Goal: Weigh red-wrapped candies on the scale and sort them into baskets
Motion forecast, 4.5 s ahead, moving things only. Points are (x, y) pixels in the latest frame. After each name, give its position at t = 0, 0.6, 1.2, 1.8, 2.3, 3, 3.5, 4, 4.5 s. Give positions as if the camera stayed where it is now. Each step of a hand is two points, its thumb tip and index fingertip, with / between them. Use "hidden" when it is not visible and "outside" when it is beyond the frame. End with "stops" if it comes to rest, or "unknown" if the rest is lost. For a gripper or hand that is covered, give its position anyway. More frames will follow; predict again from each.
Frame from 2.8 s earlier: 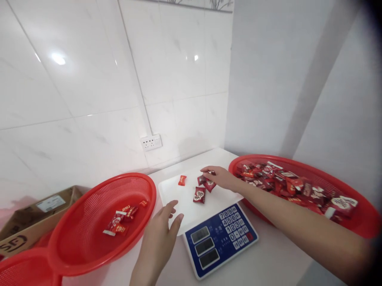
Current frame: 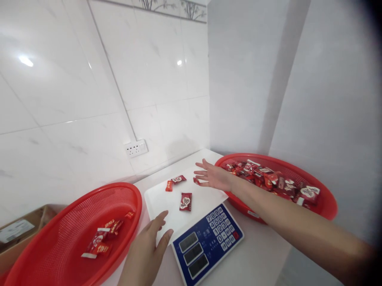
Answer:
red candy packet with gold lettering: hidden hidden hidden (230, 179) (224, 170) (173, 199) stops
left hand: (167, 228)/(166, 213) (167, 226)/(165, 212) (168, 226)/(167, 212) (171, 228)/(170, 214) (172, 230)/(172, 214) (166, 229)/(166, 212) (154, 217)/(153, 211) (157, 218)/(155, 212) (160, 218)/(155, 212)
right hand: (202, 159)/(196, 164) (254, 196)/(239, 187) (236, 183)/(224, 173) (233, 184)/(225, 179) (221, 174)/(221, 173) (187, 191)/(180, 181) (253, 208)/(257, 224) (246, 206)/(244, 204) (247, 206)/(242, 204)

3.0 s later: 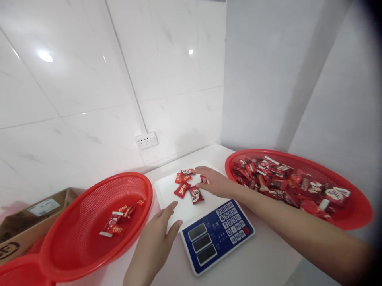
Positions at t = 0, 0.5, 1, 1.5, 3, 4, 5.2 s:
large red snack packet with black lettering: hidden hidden hidden hidden (247, 166) (250, 164) (189, 200)
left hand: (177, 218)/(176, 202) (165, 206)/(163, 199) (168, 206)/(166, 201) stops
right hand: (197, 184)/(190, 173) (268, 205)/(272, 221) (259, 203)/(256, 201) (260, 202)/(254, 200) (254, 162)/(248, 163) (250, 169)/(255, 172) (181, 180)/(182, 184)

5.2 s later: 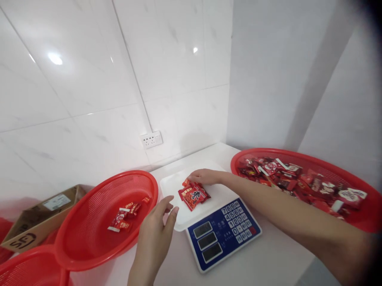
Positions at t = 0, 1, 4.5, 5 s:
left hand: (175, 206)/(173, 199) (172, 202)/(171, 201) (193, 199)/(186, 185) (191, 202)/(187, 196)
right hand: (187, 178)/(187, 183) (248, 247)/(260, 268) unknown

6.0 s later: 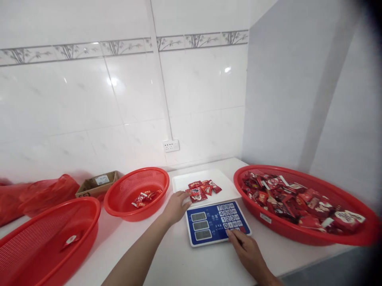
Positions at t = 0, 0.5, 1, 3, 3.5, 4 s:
large red snack packet with black lettering: (195, 193) (195, 192) (191, 190) (199, 189) (184, 192) (184, 192)
left hand: (191, 202)/(191, 195) (195, 194)/(193, 189) (190, 196)/(191, 185) (201, 187)/(200, 180) (217, 195)/(215, 185) (187, 194)/(184, 184)

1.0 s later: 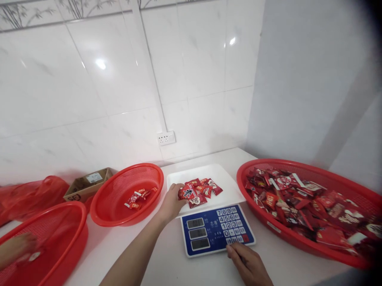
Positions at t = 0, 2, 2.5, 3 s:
large red snack packet with black lettering: (187, 193) (196, 189) (179, 194) (179, 194)
left hand: (185, 201)/(186, 188) (198, 189)/(197, 180) (216, 199)/(214, 186) (181, 200)/(178, 186)

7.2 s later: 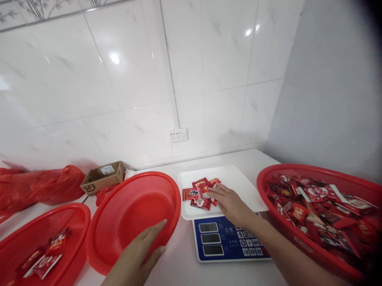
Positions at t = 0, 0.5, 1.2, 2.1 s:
dark red candy packet with white logo: (201, 203) (201, 203) hidden (187, 196)
large red snack packet with black lettering: (191, 194) (191, 194) (193, 187) (146, 241)
left hand: (159, 246)/(163, 223) (161, 247)/(174, 222) (159, 248)/(175, 225) (159, 247)/(174, 226)
right hand: (219, 200)/(205, 193) (194, 187)/(189, 175) (194, 190)/(189, 186) (192, 202)/(186, 194)

